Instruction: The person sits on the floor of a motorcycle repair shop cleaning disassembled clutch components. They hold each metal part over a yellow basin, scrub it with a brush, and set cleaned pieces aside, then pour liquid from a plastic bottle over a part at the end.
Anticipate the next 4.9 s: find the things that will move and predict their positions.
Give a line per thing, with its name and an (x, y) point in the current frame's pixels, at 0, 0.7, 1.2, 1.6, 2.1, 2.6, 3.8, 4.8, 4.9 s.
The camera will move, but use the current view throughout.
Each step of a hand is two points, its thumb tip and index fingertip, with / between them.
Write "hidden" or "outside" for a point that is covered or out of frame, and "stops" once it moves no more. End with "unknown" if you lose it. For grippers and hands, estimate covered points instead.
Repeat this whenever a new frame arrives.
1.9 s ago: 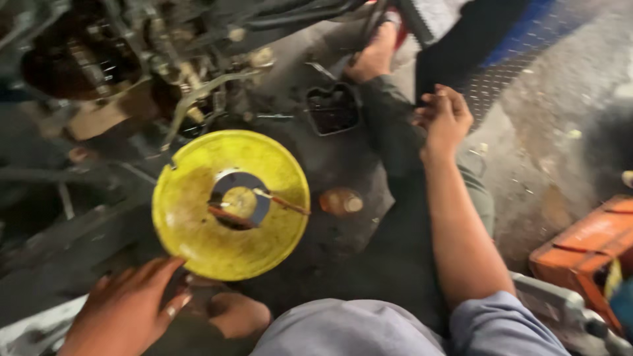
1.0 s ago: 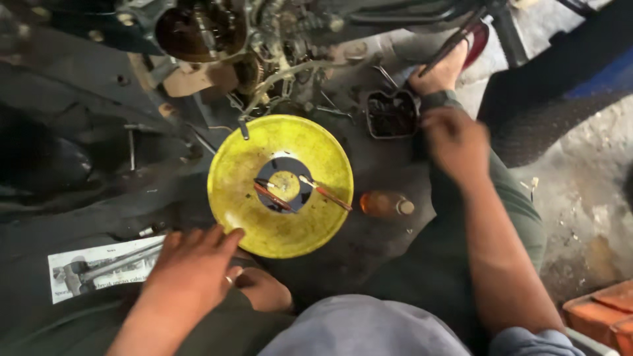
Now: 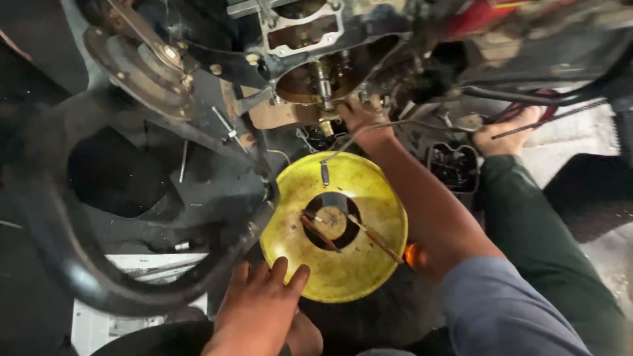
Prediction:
round toothed metal clutch hub: hidden (352, 236) (284, 191) (305, 187) (314, 195) (309, 196) (311, 199) (273, 236) (274, 236)
toothbrush with cream head: (374, 237) (357, 218) (349, 210) (337, 208) (382, 248) (356, 282) (350, 233) (358, 257) (355, 255)
left hand: (286, 311)/(304, 264) (361, 257)/(352, 216) (253, 180)/(273, 164) (271, 191)/(286, 158) (293, 192)/(295, 160) (294, 189)/(289, 172) (292, 195)/(294, 167) (280, 219)/(276, 214) (281, 217)/(278, 212)
right hand: (348, 122)/(342, 112) (389, 216)/(372, 225) (349, 223)/(345, 205) (348, 221)/(339, 200) (380, 220)/(377, 207) (348, 233)/(342, 216) (342, 222)/(338, 204) (349, 229)/(343, 217) (353, 218)/(350, 209)

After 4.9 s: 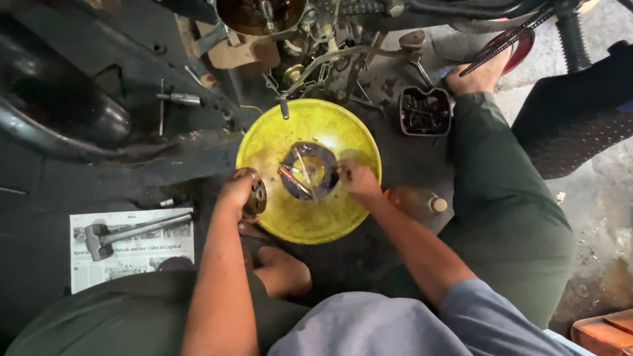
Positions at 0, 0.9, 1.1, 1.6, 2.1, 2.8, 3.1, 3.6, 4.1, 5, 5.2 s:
round toothed metal clutch hub: (254, 195) (261, 190) (262, 190) (264, 190) (269, 186) (273, 185) (270, 184) (296, 156) (329, 164) (345, 150) (342, 150)
yellow plastic basin: (309, 171) (316, 172) (317, 171) (318, 172) (320, 170) (324, 171) (324, 173) stops
left hand: (259, 173)/(257, 169) (266, 165)/(261, 164) (267, 164)/(263, 164) (268, 164)/(265, 165) (272, 160)/(268, 160) (277, 158)/(272, 157) (270, 157)/(265, 155) (259, 140)/(284, 126) (307, 140)/(335, 135) (319, 130)/(340, 129) (316, 131)/(336, 128)
right hand: (342, 174)/(338, 165) (342, 175)/(351, 172) (322, 187)/(332, 186) (331, 187)/(333, 180) (345, 151)/(351, 153) (343, 135)/(349, 128) (343, 181)/(351, 182) (331, 170)/(341, 178) (329, 144)/(350, 148) (331, 117)/(331, 123) (333, 110)/(334, 123)

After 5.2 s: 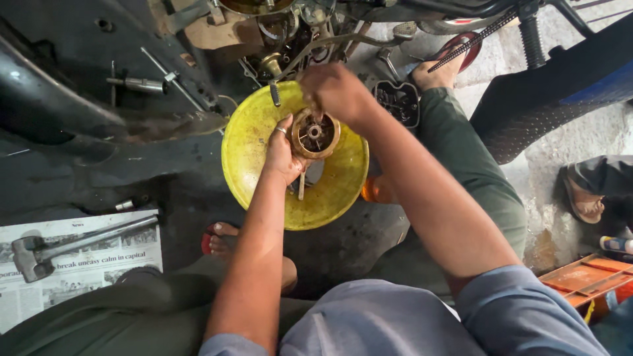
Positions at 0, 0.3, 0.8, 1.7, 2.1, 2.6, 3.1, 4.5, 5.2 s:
round toothed metal clutch hub: (315, 133) (308, 132) (277, 139) (288, 147) (297, 150) (312, 161) (306, 155) (279, 157) (260, 148)
toothbrush with cream head: (302, 183) (302, 183) (304, 164) (320, 168) (314, 182) (313, 193) (313, 194) (288, 180) (296, 198)
left hand: (287, 112)/(308, 110) (290, 117)/(301, 108) (259, 123)/(263, 118) (276, 123)/(296, 131) (273, 121)/(304, 128) (283, 127)/(333, 140) (299, 135)/(331, 139) (262, 139)/(267, 130) (235, 138)/(261, 131)
right hand: (310, 87)/(311, 102) (330, 107)/(324, 109) (301, 196)/(303, 181) (327, 187)/(329, 174) (318, 210)/(318, 205) (321, 216)/(320, 205) (321, 214)/(319, 200) (294, 197)/(295, 162) (305, 208)/(304, 199)

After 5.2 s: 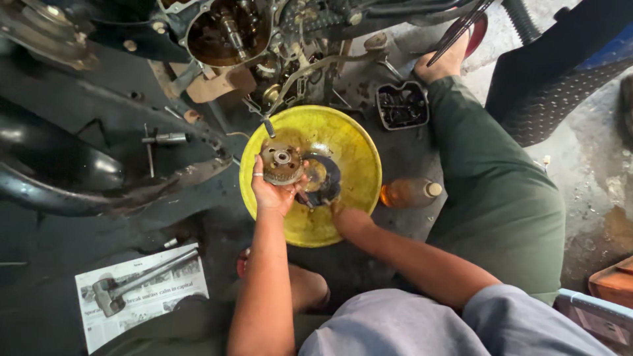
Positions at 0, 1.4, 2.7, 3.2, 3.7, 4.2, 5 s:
round toothed metal clutch hub: (281, 161) (306, 167) (282, 166) (287, 165) (301, 167) (296, 167) (287, 184)
toothbrush with cream head: (329, 205) (314, 178) (340, 187) (313, 174) (316, 186) (314, 184) (321, 194)
left hand: (255, 155)/(279, 144) (282, 153)/(294, 147) (259, 156)/(276, 145) (267, 155)/(285, 143) (282, 156)/(297, 143) (272, 153)/(286, 139) (277, 164)/(302, 156)
right hand: (338, 213)/(337, 204) (320, 207)/(314, 171) (348, 200)/(351, 199) (325, 190)/(317, 170) (336, 196)/(324, 189) (338, 194)/(320, 183) (343, 206)/(322, 195)

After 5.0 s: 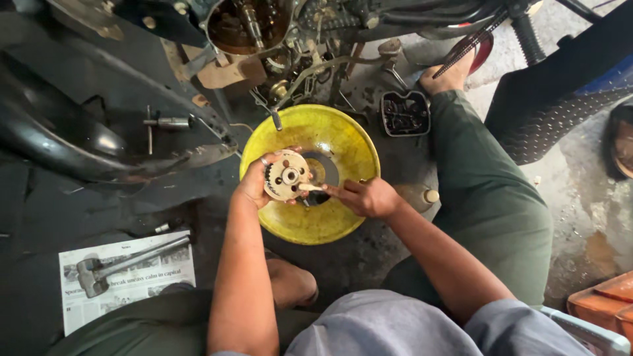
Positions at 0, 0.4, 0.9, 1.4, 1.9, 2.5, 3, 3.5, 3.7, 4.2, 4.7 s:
round toothed metal clutch hub: (287, 175) (280, 165) (274, 159) (278, 157) (284, 157) (288, 159) (289, 165) (287, 162) (293, 166) (297, 167) (280, 164)
toothbrush with cream head: (320, 188) (321, 179) (348, 173) (308, 170) (336, 173) (316, 169) (310, 175) (342, 179) (321, 156) (302, 160) (300, 182)
left hand: (279, 153)/(304, 148) (262, 144)/(289, 136) (252, 149)/(265, 135) (256, 145)/(260, 134) (267, 146)/(269, 132) (275, 143)/(274, 134) (273, 150)/(271, 141) (271, 147)/(274, 136) (283, 148)/(284, 136) (279, 146)/(280, 141) (269, 148)/(271, 142)
right hand: (340, 202)/(321, 189) (344, 193)/(328, 178) (348, 184)/(345, 164) (323, 192)/(317, 171) (339, 182)/(337, 177) (326, 186)/(322, 167) (321, 192)/(316, 174) (343, 200)/(346, 199) (333, 179)/(330, 159) (323, 199)/(314, 169) (319, 205)/(309, 176)

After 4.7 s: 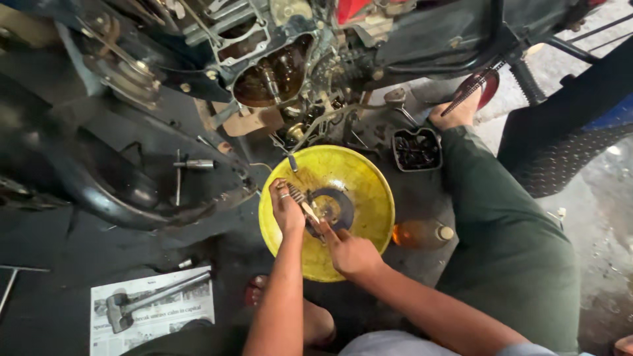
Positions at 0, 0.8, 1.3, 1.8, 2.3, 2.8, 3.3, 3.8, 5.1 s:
round toothed metal clutch hub: (296, 201) (299, 198) (302, 201) (309, 207) (306, 206) (308, 205) (296, 195) stops
toothbrush with cream head: (315, 219) (348, 223) (345, 220) (312, 207) (316, 211) (312, 204) (359, 216) (339, 196) (341, 236)
left hand: (285, 186)/(287, 180) (276, 185)/(292, 176) (289, 181)/(289, 168) (290, 182)/(298, 174) (286, 183)/(289, 180) (294, 185)/(296, 180) (279, 179)/(282, 171) (289, 174)/(292, 168) (280, 176)/(289, 167)
right hand: (334, 241)/(323, 212) (354, 240)/(354, 226) (351, 233)/(348, 213) (325, 234)/(321, 208) (333, 239)/(323, 204) (331, 238)/(323, 207) (360, 227)/(363, 221) (350, 221)/(349, 202) (350, 248)/(349, 238)

